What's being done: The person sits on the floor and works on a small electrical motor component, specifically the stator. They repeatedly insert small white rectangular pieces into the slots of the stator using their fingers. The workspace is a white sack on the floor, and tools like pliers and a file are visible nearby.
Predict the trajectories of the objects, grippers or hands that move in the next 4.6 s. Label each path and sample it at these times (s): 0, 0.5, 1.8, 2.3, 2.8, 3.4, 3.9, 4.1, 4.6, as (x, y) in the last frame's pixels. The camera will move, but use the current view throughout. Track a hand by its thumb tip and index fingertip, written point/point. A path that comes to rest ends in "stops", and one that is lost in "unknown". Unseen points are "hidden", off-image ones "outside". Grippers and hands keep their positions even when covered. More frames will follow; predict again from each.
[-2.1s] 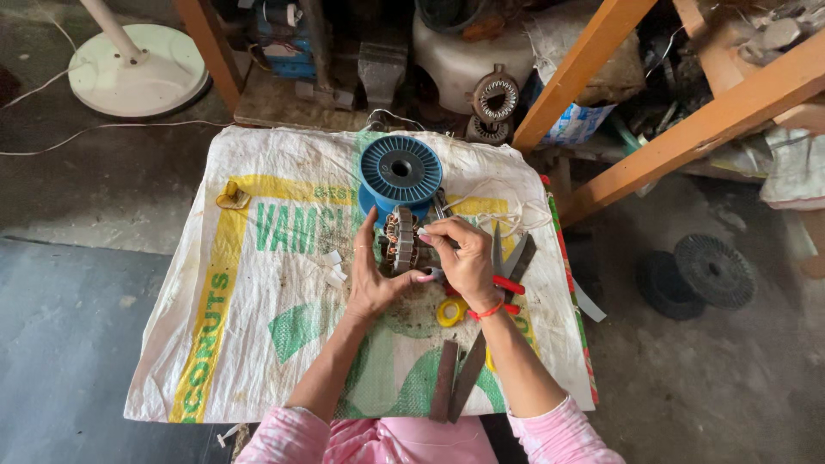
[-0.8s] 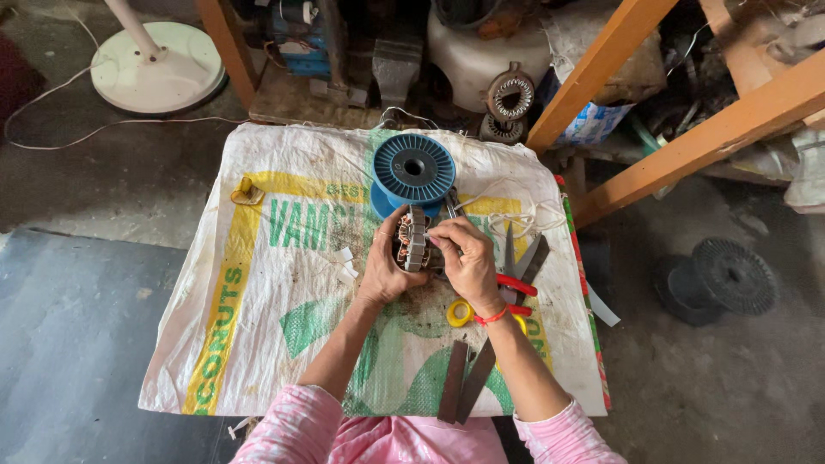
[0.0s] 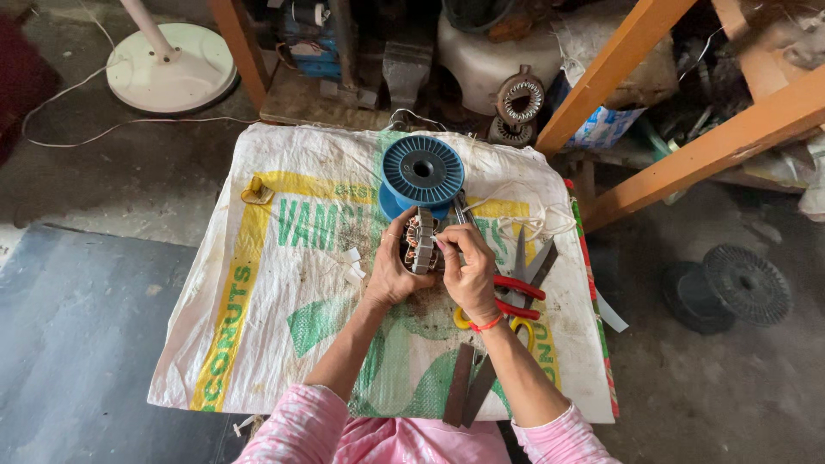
right hand: (441, 238)/(443, 236) (442, 240)/(440, 237) (441, 241)/(442, 230) (443, 238)/(445, 238) (443, 239)/(445, 242) (440, 240)/(442, 242) (437, 237)/(438, 239) (434, 236)/(437, 236) (432, 252)/(435, 232)

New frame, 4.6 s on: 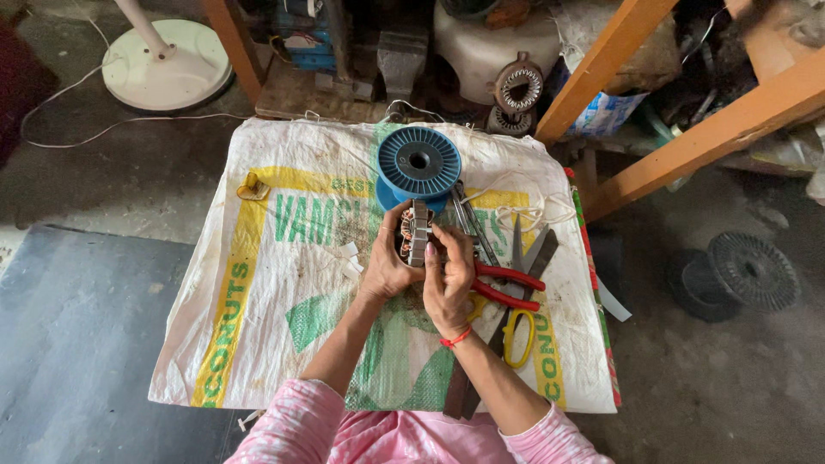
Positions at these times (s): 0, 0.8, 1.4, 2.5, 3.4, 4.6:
left hand: (435, 257)/(410, 201) (436, 252)/(409, 199) (442, 251)/(403, 196) (421, 256)/(416, 223) (421, 255)/(417, 224) (440, 259)/(402, 221)
right hand: (430, 246)/(433, 226) (431, 249)/(435, 227) (423, 249)/(440, 223) (426, 247)/(439, 224) (425, 248)/(437, 224) (450, 244)/(462, 219)

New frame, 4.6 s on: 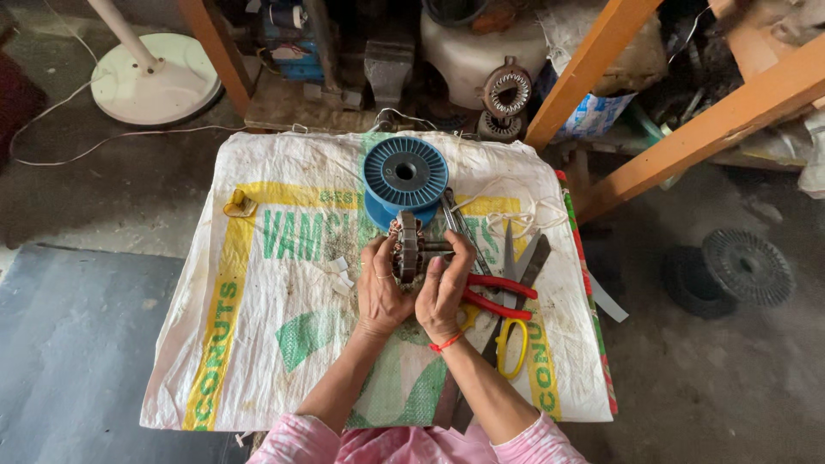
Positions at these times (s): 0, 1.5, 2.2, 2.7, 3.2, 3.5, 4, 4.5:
small white insulation piece: (338, 264) (338, 264) (338, 264) hidden hidden hidden (410, 296) (407, 297)
left hand: (428, 271)/(388, 235) (430, 268)/(383, 230) (357, 272)/(308, 243) (353, 262)/(333, 260) (398, 285)/(391, 271) (402, 306)/(400, 271) (397, 293)/(403, 292) (397, 287)/(404, 288)
right hand: (436, 258)/(448, 232) (430, 258)/(440, 238) (425, 259)/(433, 237) (427, 258)/(433, 239) (407, 286)/(413, 271) (408, 299)/(406, 294) (414, 286)/(415, 285) (405, 316)/(409, 283)

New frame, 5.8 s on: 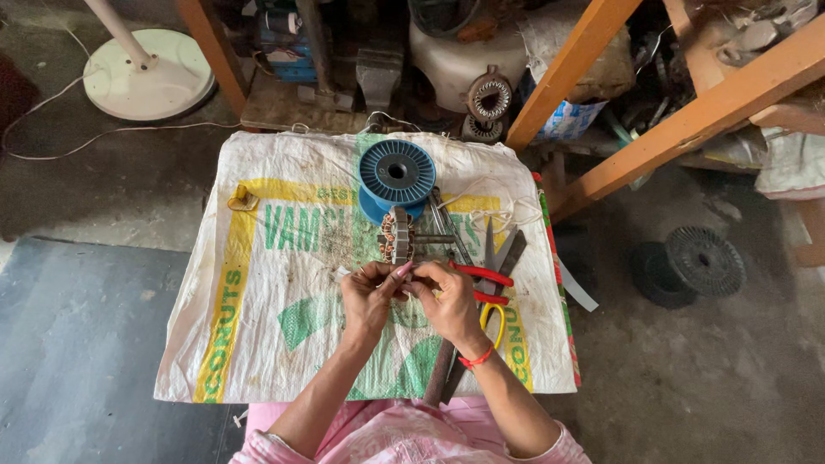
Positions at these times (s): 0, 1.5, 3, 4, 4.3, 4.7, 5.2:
small white insulation piece: (407, 273) (416, 247) (408, 257) (407, 260) (405, 257) stops
left hand: (403, 269)/(403, 271) (416, 281)/(400, 208) stops
right hand: (407, 283)/(409, 276) (421, 252)/(424, 248) (415, 256)/(414, 253) (413, 259)/(412, 255) (416, 257)/(414, 253) (414, 253)/(414, 251) (412, 272)/(419, 247)

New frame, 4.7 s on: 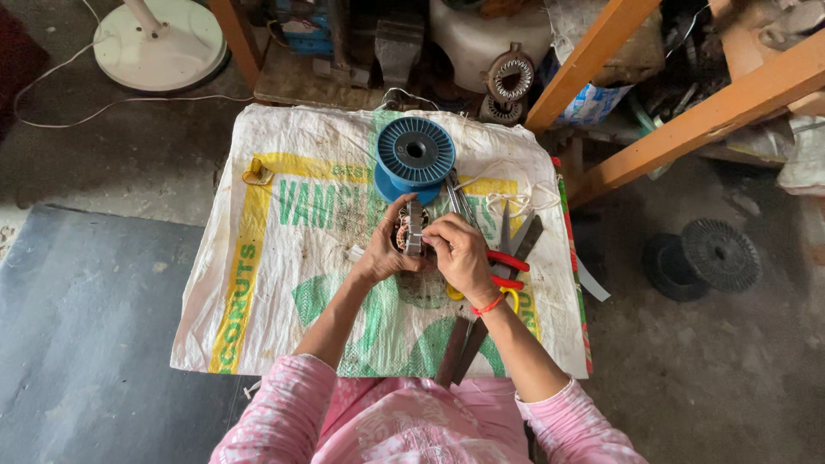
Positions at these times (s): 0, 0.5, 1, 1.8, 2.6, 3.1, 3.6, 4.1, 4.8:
left hand: (427, 267)/(413, 194) (427, 267)/(412, 192) (428, 268)/(413, 194) (429, 269)/(414, 192) (429, 273)/(413, 191) (418, 246)/(390, 212) (408, 251)/(400, 223) stops
right hand: (429, 233)/(428, 232) (426, 253)/(433, 227) (420, 262)/(428, 233) (421, 261)/(429, 233) (416, 262)/(428, 233) (412, 254)/(429, 227) (412, 256)/(428, 227) (414, 250)/(428, 224) (415, 249)/(427, 225)

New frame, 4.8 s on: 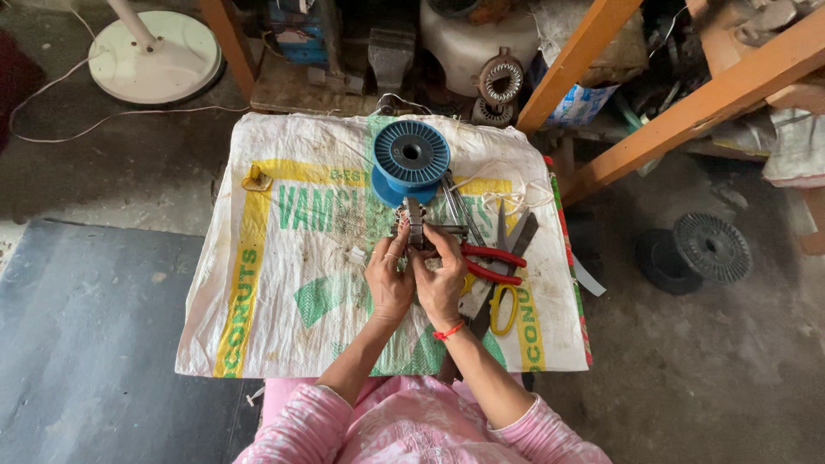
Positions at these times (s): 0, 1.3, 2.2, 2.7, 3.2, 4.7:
left hand: (406, 254)/(405, 222) (404, 253)/(405, 222) (412, 255)/(406, 220) (429, 254)/(399, 216) (431, 257)/(397, 218) (425, 272)/(401, 216)
right hand: (414, 250)/(425, 226) (410, 251)/(422, 226) (420, 249)/(435, 223) (453, 247)/(457, 228) (448, 247)/(453, 219) (442, 253)/(443, 240)

